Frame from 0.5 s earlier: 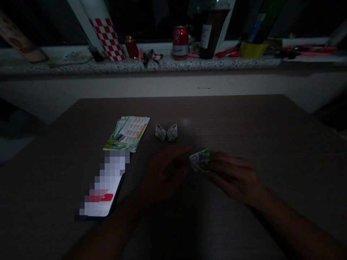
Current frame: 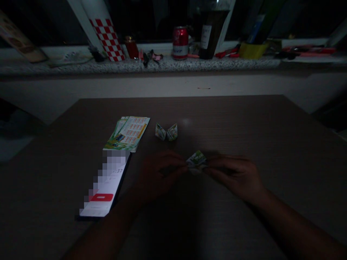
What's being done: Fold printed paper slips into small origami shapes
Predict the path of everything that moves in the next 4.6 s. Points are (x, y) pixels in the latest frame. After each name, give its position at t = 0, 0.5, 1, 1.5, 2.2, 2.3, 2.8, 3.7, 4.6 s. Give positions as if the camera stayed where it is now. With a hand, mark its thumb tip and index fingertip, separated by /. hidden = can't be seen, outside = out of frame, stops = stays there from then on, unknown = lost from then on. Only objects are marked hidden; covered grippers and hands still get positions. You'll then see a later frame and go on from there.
printed paper slip, partly folded: (197, 162) (196, 164) (198, 169) (198, 174) (197, 172) (197, 172) (197, 164) (196, 166) (195, 174)
left hand: (186, 169)/(189, 168) (187, 166)/(184, 164) (194, 170)/(194, 172) (194, 172)/(194, 176) (193, 171)/(190, 175) (192, 170)/(189, 174) (190, 165)/(189, 168) (196, 177)/(192, 177) (193, 177)/(188, 180)
right hand: (207, 170)/(203, 169) (205, 167)/(207, 170) (202, 174)/(204, 163) (199, 172)/(198, 171) (199, 174)/(196, 168) (199, 174)/(197, 168) (193, 177)/(200, 181) (196, 181)/(200, 187) (199, 172)/(197, 175)

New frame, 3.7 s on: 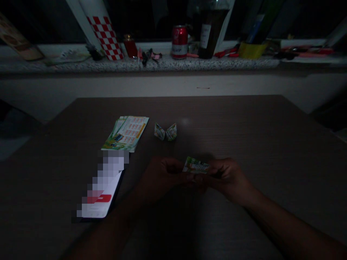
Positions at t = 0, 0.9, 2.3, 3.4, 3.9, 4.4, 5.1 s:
printed paper slip, partly folded: (196, 166) (194, 174) (196, 187) (194, 184) (196, 188) (195, 180) (194, 169)
right hand: (196, 181)/(200, 187) (198, 172)/(197, 175) (198, 178)/(194, 177) (196, 177)/(196, 178) (198, 179)/(196, 179) (198, 177)/(199, 178) (196, 175)/(203, 180)

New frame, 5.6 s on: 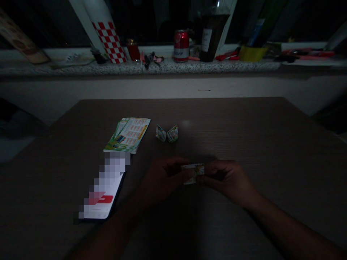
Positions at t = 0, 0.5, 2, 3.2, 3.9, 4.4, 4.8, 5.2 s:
printed paper slip, partly folded: (193, 173) (194, 175) (197, 167) (201, 173) (202, 178) (198, 179) (200, 183) (201, 184)
left hand: (194, 173)/(194, 168) (192, 172)/(193, 178) (188, 168)/(193, 166) (192, 173)/(192, 178) (193, 173)/(190, 170) (193, 168)/(194, 171) (192, 170)/(192, 175) (191, 171)/(191, 178)
right hand: (197, 180)/(200, 179) (200, 173)/(197, 173) (206, 178)/(205, 168) (207, 171)/(208, 176) (206, 169)/(216, 178) (201, 176)/(202, 172) (203, 175)/(205, 181) (203, 176)/(206, 188)

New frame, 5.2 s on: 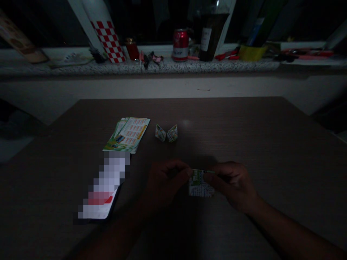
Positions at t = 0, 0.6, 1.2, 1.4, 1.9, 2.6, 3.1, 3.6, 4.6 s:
printed paper slip, partly folded: (201, 183) (201, 180) (203, 176) (203, 174) (204, 171) (196, 159) (195, 163) (199, 164) (198, 164)
left hand: (191, 171)/(190, 178) (191, 169)/(191, 176) (190, 167)/(191, 172) (190, 167)/(191, 171) (188, 166)/(189, 169) (189, 171)/(188, 173) (183, 162)/(185, 160) (185, 170)/(190, 164) (190, 168)/(186, 175)
right hand: (203, 175)/(206, 187) (198, 180)/(201, 189) (195, 182)/(197, 186) (194, 182)/(198, 188) (195, 181)/(198, 187) (207, 169)/(209, 172) (206, 170)/(206, 169) (207, 173)/(206, 164) (204, 167)/(208, 173)

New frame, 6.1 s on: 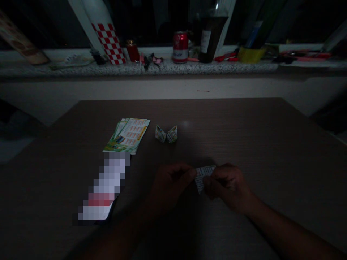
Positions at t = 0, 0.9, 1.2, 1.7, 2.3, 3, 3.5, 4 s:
printed paper slip, partly folded: (202, 177) (201, 172) (200, 171) (206, 181) (206, 186) (198, 179) stops
left hand: (198, 171)/(196, 182) (194, 170)/(192, 179) (192, 167)/(191, 177) (200, 177)/(197, 187) (199, 179)/(196, 187) (194, 171)/(191, 177) (194, 170)/(192, 178) (192, 170)/(189, 180)
right hand: (202, 179)/(209, 197) (198, 188)/(208, 204) (198, 190)/(211, 202) (209, 179)/(217, 198) (216, 173)/(219, 194) (204, 180)/(203, 188) (204, 178)/(203, 188) (200, 181)/(199, 177)

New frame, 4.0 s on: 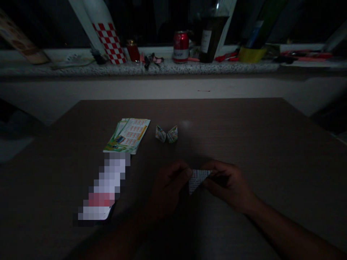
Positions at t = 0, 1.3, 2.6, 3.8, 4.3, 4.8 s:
printed paper slip, partly folded: (198, 178) (202, 182) (206, 193) (203, 191) (198, 186) (193, 169)
left hand: (192, 170)/(189, 181) (193, 175)/(192, 187) (196, 179)/(191, 194) (199, 174)/(192, 195) (194, 168)/(189, 189) (185, 162)/(184, 180)
right hand: (200, 181)/(200, 178) (200, 184)/(198, 175) (202, 190)/(200, 185) (198, 192)/(195, 198) (194, 193)/(197, 198) (195, 182)/(194, 180)

